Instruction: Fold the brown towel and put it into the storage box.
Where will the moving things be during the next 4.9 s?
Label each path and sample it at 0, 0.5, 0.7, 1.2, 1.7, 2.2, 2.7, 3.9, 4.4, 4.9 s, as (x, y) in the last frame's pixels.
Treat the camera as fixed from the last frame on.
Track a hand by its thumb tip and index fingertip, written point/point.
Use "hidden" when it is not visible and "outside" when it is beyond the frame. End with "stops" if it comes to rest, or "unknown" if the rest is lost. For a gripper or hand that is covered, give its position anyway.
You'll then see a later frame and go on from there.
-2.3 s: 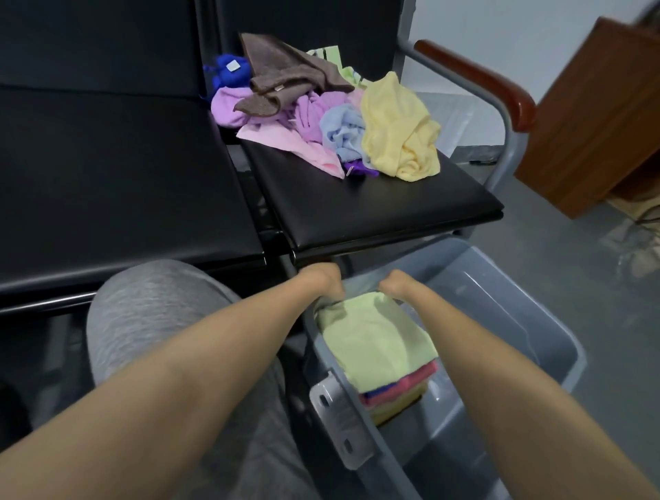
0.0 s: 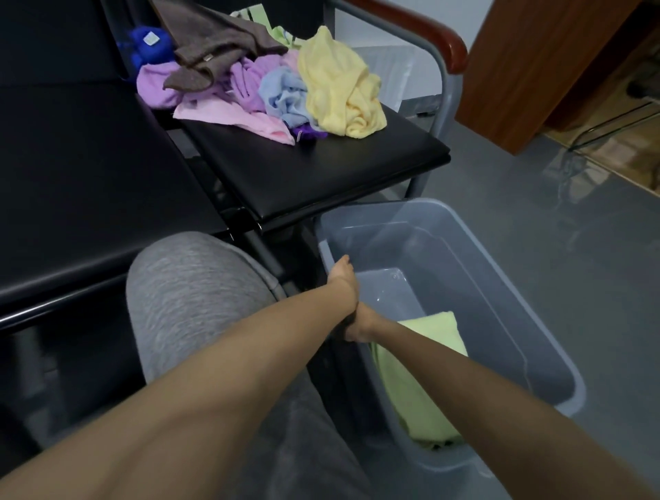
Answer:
gray plastic storage box: (443, 330) (419, 322) (420, 317) (399, 302) (395, 282) (394, 281) (355, 283) (360, 295) (367, 298) (416, 181)
left hand: (343, 295)/(349, 274) (365, 309)/(328, 294) (329, 276)/(305, 261) (336, 310)/(308, 297) (300, 293)/(296, 282) (272, 297)/(287, 274) (321, 331)/(304, 322) (281, 317)/(275, 303) (286, 309)/(289, 290) (325, 281)/(313, 278)
right hand: (345, 339)/(341, 315) (342, 351)/(357, 336) (329, 323)/(335, 315) (358, 336)/(358, 331) (376, 341)/(374, 338) (323, 342)/(337, 336) (386, 350)/(380, 344) (389, 305)/(389, 294) (414, 333)/(418, 299) (407, 315)/(416, 322)

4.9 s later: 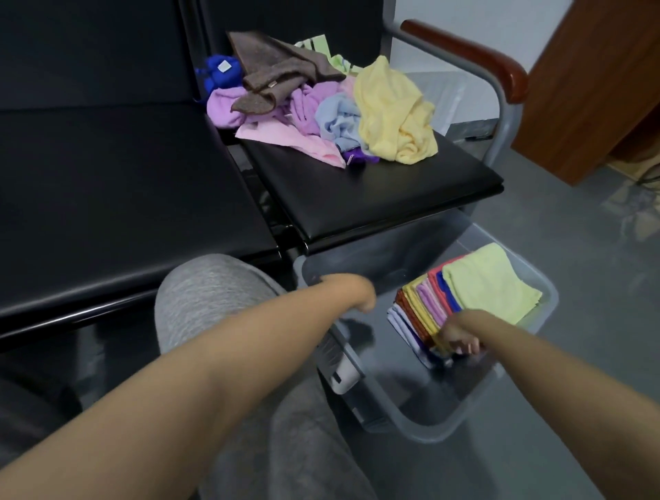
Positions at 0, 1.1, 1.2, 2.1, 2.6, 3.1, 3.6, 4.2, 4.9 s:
brown towel: (274, 72) (281, 73) (281, 73) (178, 96) (68, 131) outside (80, 190) (72, 155) (83, 172)
left hand: (365, 304)/(352, 300) (274, 95)/(273, 89) (273, 97)/(273, 97) outside outside outside outside outside (44, 178)/(31, 165)
right hand: (447, 349)/(457, 359) (302, 136)/(297, 118) (303, 136)/(298, 119) outside outside outside (167, 138)/(163, 141) (146, 101)/(153, 92) (130, 158)/(136, 148)

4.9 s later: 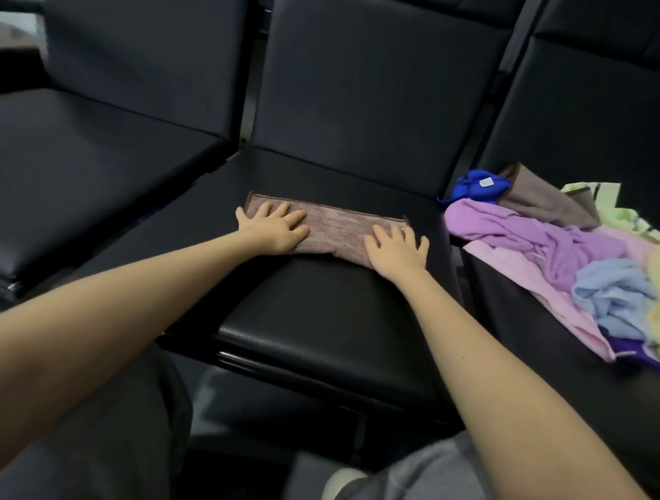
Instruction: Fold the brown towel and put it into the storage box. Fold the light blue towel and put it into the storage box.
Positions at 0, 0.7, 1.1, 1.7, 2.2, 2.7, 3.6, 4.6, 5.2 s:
brown towel: (332, 231) (357, 250) (358, 248) (346, 270) (358, 253) (366, 256) outside outside outside
left hand: (307, 225)/(303, 209) (308, 262)/(341, 227) (327, 252)/(318, 256) (297, 294)/(321, 277) (328, 233)/(316, 218) (342, 238)/(312, 228) (621, 369)/(649, 379) outside (644, 360)/outside
right hand: (371, 235)/(376, 226) (395, 253)/(373, 242) (417, 297)/(370, 261) (377, 279)/(370, 284) (393, 234)/(387, 244) (383, 250)/(391, 246) outside outside outside

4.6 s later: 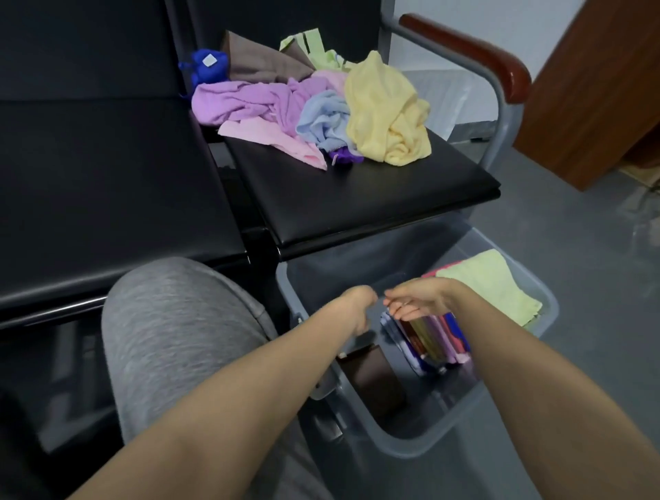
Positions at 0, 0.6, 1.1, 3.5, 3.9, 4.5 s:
light blue towel: (325, 120) (325, 120) (326, 112) hidden (272, 27) outside
left hand: (374, 302)/(381, 308) (325, 154)/(334, 151) (317, 127)/(308, 120) unknown
right hand: (383, 292)/(382, 305) (347, 147)/(352, 154) (342, 137)/(330, 128) unknown

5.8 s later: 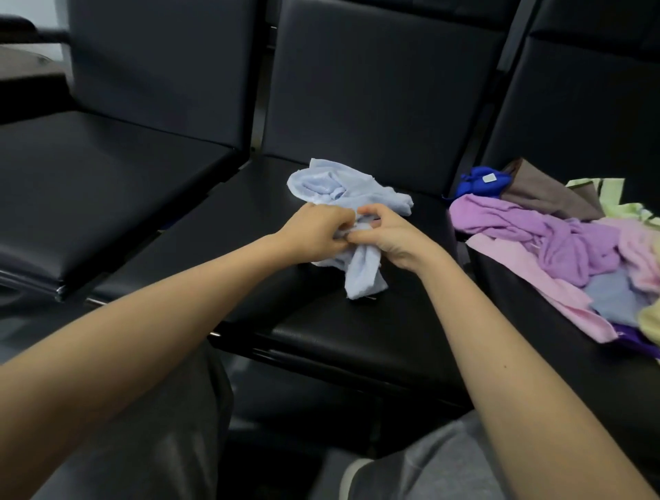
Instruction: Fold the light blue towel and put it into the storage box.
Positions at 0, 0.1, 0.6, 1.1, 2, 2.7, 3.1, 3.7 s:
light blue towel: (349, 211) (350, 213) (348, 214) (355, 225) (341, 215) (350, 212) stops
left hand: (348, 235)/(334, 233) (344, 220)/(331, 223) (341, 228)/(345, 214) (322, 200)/(329, 198) (299, 185)/(323, 195) (295, 183)/(304, 185) (315, 237)/(305, 240) (311, 225)/(305, 229)
right hand: (340, 236)/(351, 213) (332, 233)/(345, 210) (382, 196)/(366, 197) (350, 213)/(353, 224) (340, 252)/(350, 247) (382, 246)/(399, 231) (413, 197)/(413, 188) (424, 219)/(411, 211)

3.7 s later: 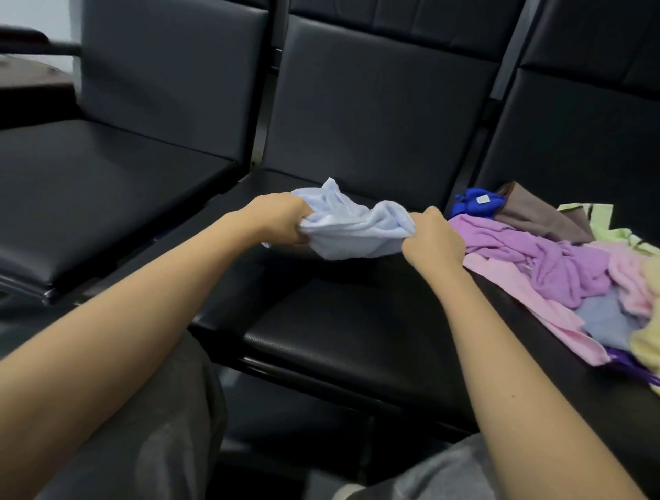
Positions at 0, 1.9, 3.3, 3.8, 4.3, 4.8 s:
light blue towel: (351, 225) (410, 102) (416, 41) (355, 268) (345, 281) (342, 290)
left hand: (307, 236)/(300, 240) (375, 27)/(373, 35) outside (247, 245)/(244, 249) (274, 214)/(273, 222) (276, 173)/(280, 176)
right hand: (419, 235)/(406, 226) (490, 82)/(488, 55) (516, 25)/(511, 31) (464, 284)/(451, 287) (444, 262)/(439, 263) (439, 244)/(436, 240)

